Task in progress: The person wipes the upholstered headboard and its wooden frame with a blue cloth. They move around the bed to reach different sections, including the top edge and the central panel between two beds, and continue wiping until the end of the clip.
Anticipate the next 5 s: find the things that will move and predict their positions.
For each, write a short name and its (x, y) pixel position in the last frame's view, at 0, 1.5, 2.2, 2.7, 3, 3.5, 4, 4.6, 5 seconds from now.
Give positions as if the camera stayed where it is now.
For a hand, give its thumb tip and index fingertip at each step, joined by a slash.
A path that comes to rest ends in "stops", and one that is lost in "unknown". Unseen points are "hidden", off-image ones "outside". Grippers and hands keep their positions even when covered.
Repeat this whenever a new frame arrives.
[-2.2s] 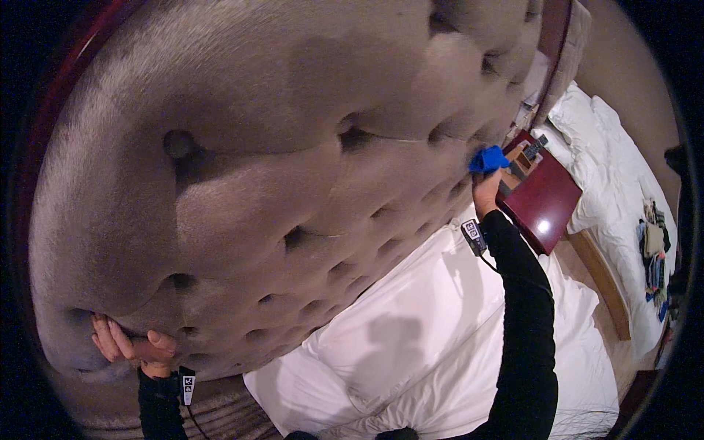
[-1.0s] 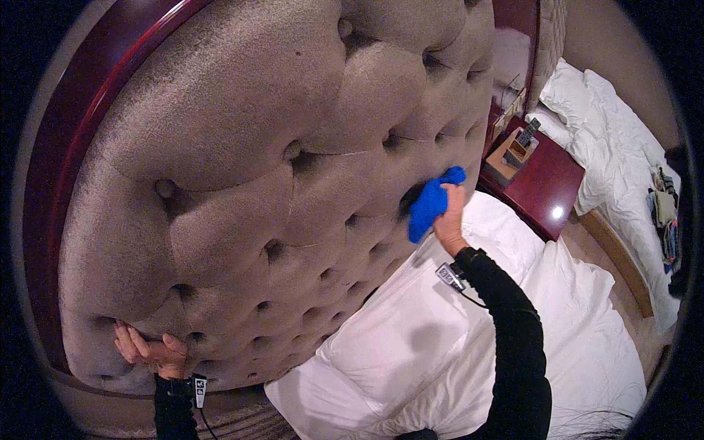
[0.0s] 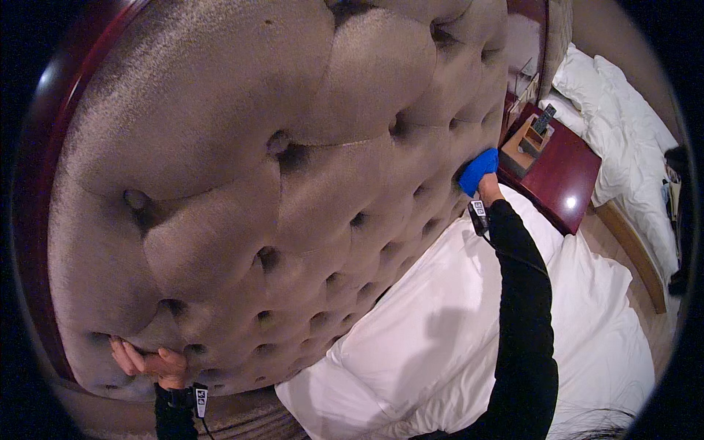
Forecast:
blue cleaning cloth: (479, 169) (376, 206) (405, 234) (339, 278) (338, 304) (284, 337) (327, 331) (391, 287) (397, 272)
left hand: (157, 349)/(124, 340) (172, 332)/(133, 325) (169, 340)/(132, 328) (167, 338)/(130, 328) (168, 340)/(133, 328) (166, 338)/(131, 327) (168, 340)/(132, 329) (167, 339)/(130, 332) (164, 335)/(129, 334)
right hand: (475, 160)/(475, 152) (386, 211)/(402, 179) (406, 232)/(418, 218) (344, 275)/(349, 258) (341, 301)/(343, 282) (286, 340)/(281, 323) (329, 330)/(327, 316) (397, 285)/(402, 272) (400, 277)/(403, 264)

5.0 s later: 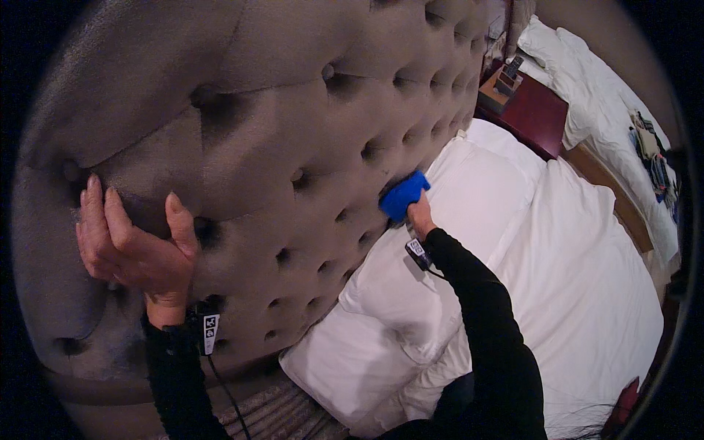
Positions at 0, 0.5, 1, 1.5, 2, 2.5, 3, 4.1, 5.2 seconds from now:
blue cleaning cloth: (403, 196) (443, 130) (409, 180) (396, 213) (352, 217) (369, 242) (292, 273) (356, 275) (320, 305)
left hand: (168, 193)/(114, 180) (140, 197)/(100, 191) (140, 195)/(102, 191) (155, 188)/(109, 184) (175, 180)/(125, 174) (165, 182)/(121, 180) (167, 183)/(122, 177) (303, 360)/(288, 344) (308, 324)/(301, 319)
right hand: (407, 200)/(408, 187) (440, 149)/(442, 138) (407, 192)/(417, 179) (395, 220)/(394, 210) (352, 223)/(361, 202) (372, 254)/(373, 235) (300, 278)/(292, 261) (350, 279)/(345, 274) (317, 316)/(310, 303)

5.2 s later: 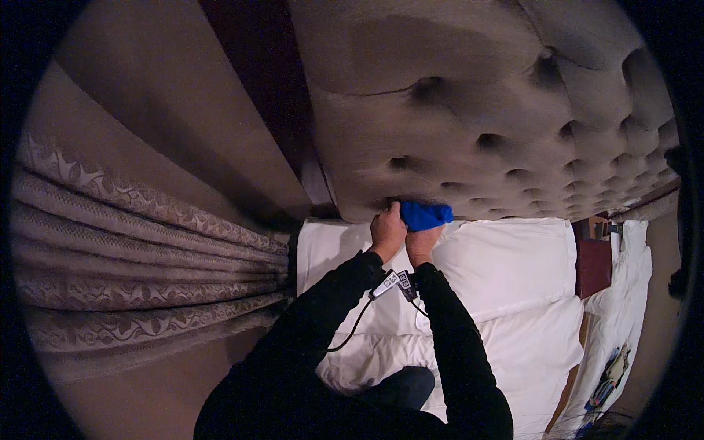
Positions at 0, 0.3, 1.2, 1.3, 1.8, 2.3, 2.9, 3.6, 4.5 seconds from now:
blue cleaning cloth: (425, 216) (418, 212) (395, 209) (396, 210) (384, 215) (350, 128) (357, 191) (347, 284) (310, 306)
left hand: (398, 219)/(397, 210) (386, 228)/(383, 220) (380, 224)/(374, 217) (381, 229)/(375, 223) (372, 233)/(369, 233) (340, 155)/(305, 120) (340, 213)/(341, 181) (343, 283)/(350, 269) (302, 304)/(315, 294)
right hand: (408, 220)/(417, 206) (395, 225)/(413, 206) (377, 210)/(384, 204) (379, 213)/(387, 205) (378, 231)/(384, 220) (337, 157)/(354, 131) (345, 220)/(354, 207) (389, 315)/(390, 314) outside

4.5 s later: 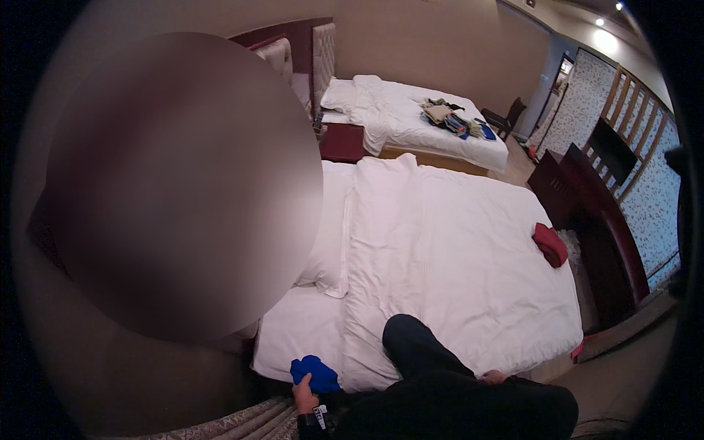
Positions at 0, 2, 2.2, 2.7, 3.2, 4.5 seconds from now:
blue cleaning cloth: (315, 373) (470, 331) (482, 328) (531, 324) (521, 315) (598, 309)
left hand: (312, 378)/(306, 369) (465, 334)/(468, 327) (481, 333)/(478, 323) (533, 320)/(525, 321) (523, 314)/(518, 310) (599, 308)/(595, 305)
right hand: (478, 388)/(478, 385) (508, 399)/(506, 401) (511, 394)/(508, 397) (549, 384)/(547, 386) (558, 382)/(554, 386) (588, 365)/(586, 366)

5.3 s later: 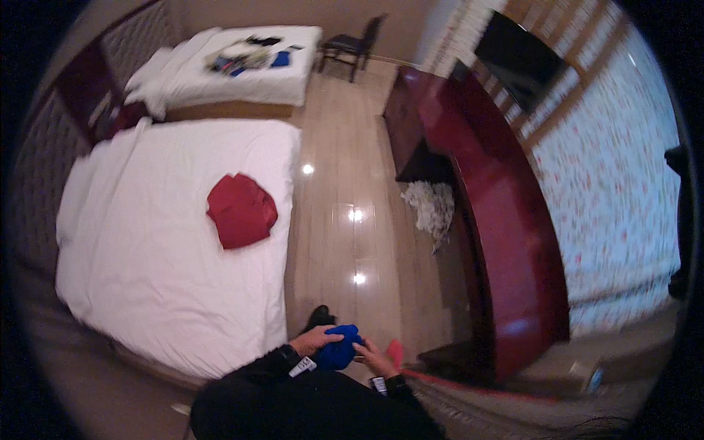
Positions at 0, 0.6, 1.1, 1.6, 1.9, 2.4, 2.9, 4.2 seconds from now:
blue cleaning cloth: (339, 345) (385, 264) (414, 203) (410, 150) (393, 127) (364, 99) (333, 82) (244, 67)
left hand: (343, 336)/(348, 332) (370, 237)/(370, 241) (410, 186)/(411, 196) (392, 155)/(389, 155) (381, 122)/(376, 126) (356, 103)/(352, 107) (319, 89)/(317, 91) (237, 70)/(236, 77)
right hand: (356, 344)/(355, 337) (403, 256)/(396, 251) (417, 190)/(408, 189) (420, 140)/(420, 142) (403, 118)/(403, 121) (368, 90)/(368, 93) (336, 73)/(336, 78) (241, 59)/(243, 64)

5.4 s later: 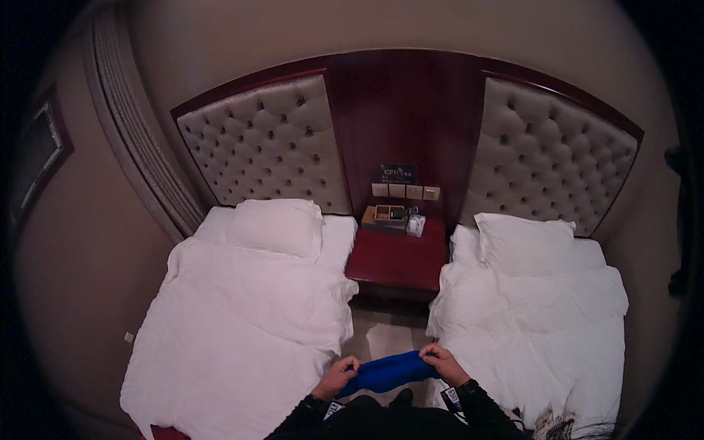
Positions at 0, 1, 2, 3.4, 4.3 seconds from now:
blue cleaning cloth: (388, 372) (402, 112) (390, 59) (330, 63) (431, 58)
left hand: (357, 375)/(356, 373) (388, 115)/(387, 105) (397, 53)/(392, 49) (327, 60)/(323, 58) (446, 54)/(441, 53)
right hand: (420, 359)/(418, 355) (415, 115)/(419, 106) (403, 55)/(408, 50) (334, 62)/(335, 57) (448, 58)/(449, 52)

